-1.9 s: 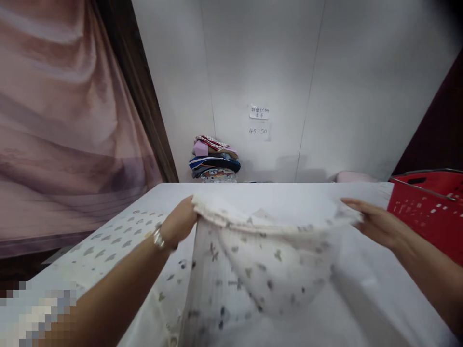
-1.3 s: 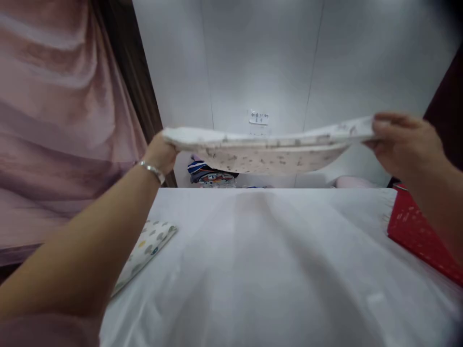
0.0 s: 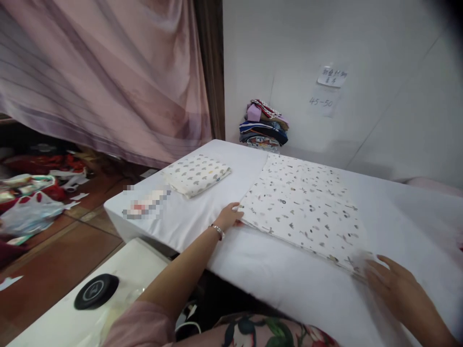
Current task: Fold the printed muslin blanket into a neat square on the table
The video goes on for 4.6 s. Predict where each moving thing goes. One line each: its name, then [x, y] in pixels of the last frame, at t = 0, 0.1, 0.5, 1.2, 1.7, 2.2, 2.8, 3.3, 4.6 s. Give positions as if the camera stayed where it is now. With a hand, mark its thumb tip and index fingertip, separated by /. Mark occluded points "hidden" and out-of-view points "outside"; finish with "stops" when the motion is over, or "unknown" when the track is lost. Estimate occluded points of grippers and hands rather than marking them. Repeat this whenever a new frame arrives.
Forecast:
left hand: [244, 211]/[240, 204] [244, 214]/[239, 205] [241, 210]/[237, 206] [238, 220]/[238, 211] [237, 219]/[237, 210] [236, 218]/[237, 212] [237, 219]/[237, 211] [235, 218]/[235, 211] [239, 213]/[237, 211]

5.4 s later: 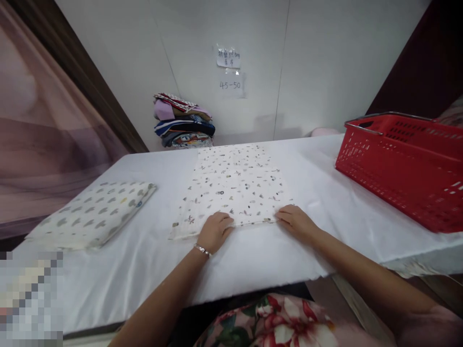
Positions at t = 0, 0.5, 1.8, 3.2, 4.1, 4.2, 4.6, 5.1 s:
right hand: [280, 221]/[275, 218] [274, 218]/[269, 221] [276, 221]/[269, 221] [274, 223]/[269, 223] [276, 225]/[268, 222] [276, 225]/[268, 223] [288, 227]/[277, 219] [293, 223]/[281, 215]

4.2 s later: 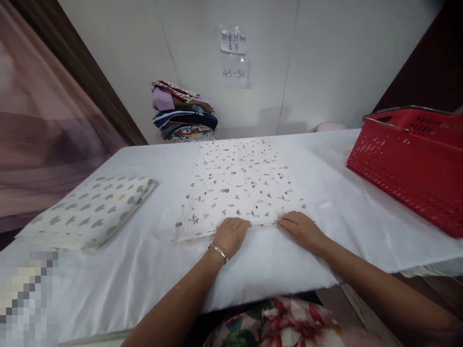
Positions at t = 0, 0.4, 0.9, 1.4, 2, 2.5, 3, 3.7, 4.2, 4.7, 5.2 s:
white printed muslin blanket: [240, 180] [239, 182] [239, 180] [240, 181] [239, 191] [244, 191] [245, 193] [243, 197] [242, 194] stops
left hand: [244, 229]/[250, 228] [245, 229]/[249, 227] [232, 234]/[248, 223] [220, 227]/[232, 222] [228, 245]/[234, 235] [227, 242]/[234, 234] [194, 244]/[202, 238] [183, 270]/[195, 254] [187, 194]/[189, 195] [191, 194]/[191, 192] [190, 185]/[192, 192]
right hand: [286, 226]/[277, 223] [299, 228]/[287, 220] [304, 224]/[291, 216] [305, 222]/[295, 216] [302, 229]/[293, 225] [317, 232]/[305, 227] [300, 232]/[287, 226] [274, 243]/[265, 240] [215, 217]/[213, 204] unknown

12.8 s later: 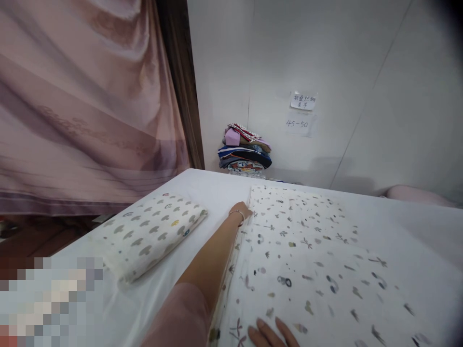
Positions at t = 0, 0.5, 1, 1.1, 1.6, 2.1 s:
white printed muslin blanket: [311, 265] [311, 264] [311, 264] [311, 263] [312, 274] [334, 295]
left hand: [251, 214]/[246, 211] [249, 213]/[243, 209] [246, 219]/[244, 214] [246, 218]/[243, 214] [237, 245]/[232, 231] [227, 338]/[239, 320]

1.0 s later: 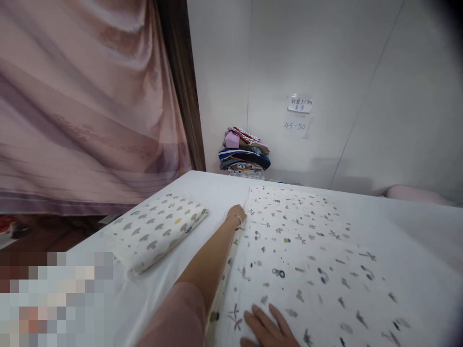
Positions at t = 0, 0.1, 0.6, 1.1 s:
white printed muslin blanket: [305, 258] [305, 258] [305, 267] [319, 281]
left hand: [245, 217]/[243, 213] [244, 216]/[242, 212] [235, 241]/[231, 228] [224, 319]/[236, 304]
right hand: outside/[238, 332] outside/[238, 342] outside outside

